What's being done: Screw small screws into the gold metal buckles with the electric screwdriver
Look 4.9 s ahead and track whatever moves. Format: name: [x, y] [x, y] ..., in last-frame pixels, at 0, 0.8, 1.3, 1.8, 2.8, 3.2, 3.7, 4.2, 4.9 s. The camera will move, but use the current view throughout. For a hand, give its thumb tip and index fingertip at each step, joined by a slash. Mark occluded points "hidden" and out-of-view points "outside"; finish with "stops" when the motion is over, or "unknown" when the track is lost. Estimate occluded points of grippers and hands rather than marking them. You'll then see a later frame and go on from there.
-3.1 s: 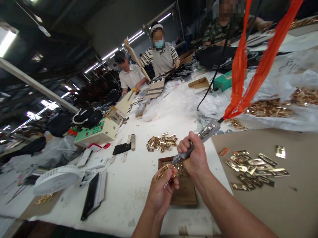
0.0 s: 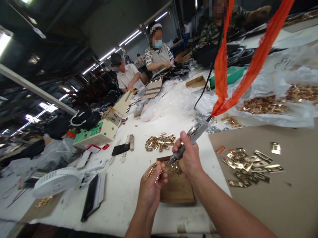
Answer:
stack of gold metal buckles: [155, 172] [213, 155] [222, 145] [187, 157] [163, 175] [162, 176] [157, 173] [156, 173] [154, 171]
left hand: [162, 166]/[160, 163] [234, 156]/[225, 151] [241, 148]/[231, 142] [203, 155]/[199, 150] [169, 170]/[170, 169] [168, 171]/[170, 170] [163, 167]/[164, 164] stops

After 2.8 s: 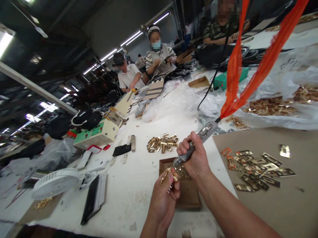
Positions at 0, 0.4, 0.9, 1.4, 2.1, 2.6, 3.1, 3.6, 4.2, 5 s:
stack of gold metal buckles: [167, 177] [166, 179] [162, 175] [161, 175] [158, 173] [217, 165] [241, 146] [180, 162] [161, 175] [161, 176]
left hand: [174, 172]/[175, 171] [174, 174]/[174, 172] [167, 169]/[168, 166] [166, 168]/[166, 165] [167, 168]/[166, 165] [233, 168]/[228, 160] [268, 150]/[256, 146] [197, 159]/[191, 151] [167, 168]/[166, 165] [168, 168]/[167, 166]
right hand: [192, 132]/[191, 143] [187, 135]/[191, 146] [192, 133]/[189, 143] [187, 135]/[189, 146] [185, 134]/[184, 143] [187, 129]/[182, 141] [211, 132]/[205, 135] unknown

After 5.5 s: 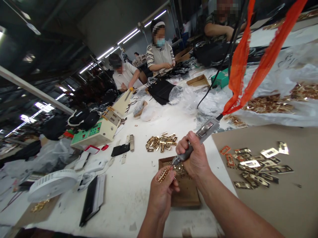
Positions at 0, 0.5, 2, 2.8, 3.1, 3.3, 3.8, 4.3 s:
grey electric screwdriver: [196, 140] [197, 141] [195, 136] [192, 142] [194, 143] [193, 143] [191, 144] [196, 141]
stack of gold metal buckles: [164, 175] [164, 175] [176, 163] [164, 176] stops
left hand: [175, 170]/[173, 168] [175, 171]/[173, 168] [191, 157]/[187, 151] [163, 164]/[167, 160] [163, 165]/[167, 161] [164, 165]/[167, 161] [164, 166]/[167, 162] [171, 170]/[174, 164]
right hand: [190, 132]/[189, 142] [187, 134]/[190, 144] [191, 130]/[186, 142] [188, 133]/[186, 144] [188, 133]/[187, 144] [187, 133]/[187, 145] [182, 136]/[186, 147] [190, 133]/[188, 143]

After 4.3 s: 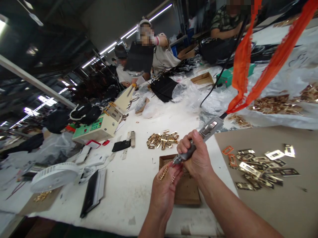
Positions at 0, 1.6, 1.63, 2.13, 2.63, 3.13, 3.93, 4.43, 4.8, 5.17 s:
stack of gold metal buckles: [165, 173] [179, 167] [185, 165] [245, 144] [169, 163] [162, 174] [164, 173] stops
left hand: [172, 167]/[175, 162] [197, 161]/[192, 155] [205, 160]/[199, 155] [263, 144]/[252, 136] [173, 149]/[176, 143] [164, 162]/[168, 157] [163, 161]/[167, 158] [171, 167]/[174, 161] [177, 168]/[178, 161] [175, 168]/[176, 161]
right hand: [194, 130]/[191, 141] [191, 127]/[187, 137] [189, 127]/[185, 137] [235, 136]/[232, 136] [200, 128]/[192, 137] [196, 128]/[193, 139] [188, 132]/[190, 145] [196, 129]/[193, 141] stops

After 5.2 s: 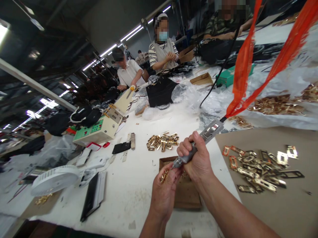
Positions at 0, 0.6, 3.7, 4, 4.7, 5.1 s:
grey electric screwdriver: [199, 142] [199, 143] hidden hidden [186, 145] [195, 143]
stack of gold metal buckles: [164, 176] [165, 177] hidden hidden [163, 147] [155, 167]

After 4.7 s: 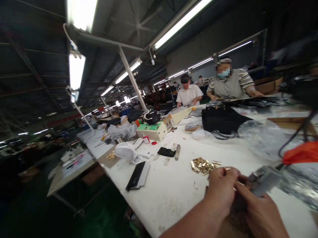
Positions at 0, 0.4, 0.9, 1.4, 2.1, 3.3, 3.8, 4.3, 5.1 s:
grey electric screwdriver: [258, 185] [283, 188] [293, 190] [292, 191] [299, 193] [303, 194] [305, 195] [307, 197] [289, 189]
stack of gold metal buckles: [227, 171] [211, 184] [226, 197] [225, 196] [222, 197] [227, 201] [228, 201] [226, 202] outside
left hand: [239, 168]/[240, 172] [213, 175]/[217, 179] [226, 187]/[233, 192] [226, 188]/[231, 192] [224, 190]/[230, 195] [228, 195]/[237, 200] [229, 195]/[238, 201] [229, 195]/[235, 202] outside
right hand: [232, 182]/[234, 177] [269, 173]/[267, 181] [281, 175]/[277, 186] [279, 175]/[275, 187] [282, 177]/[278, 188] [285, 177]/[282, 190] stops

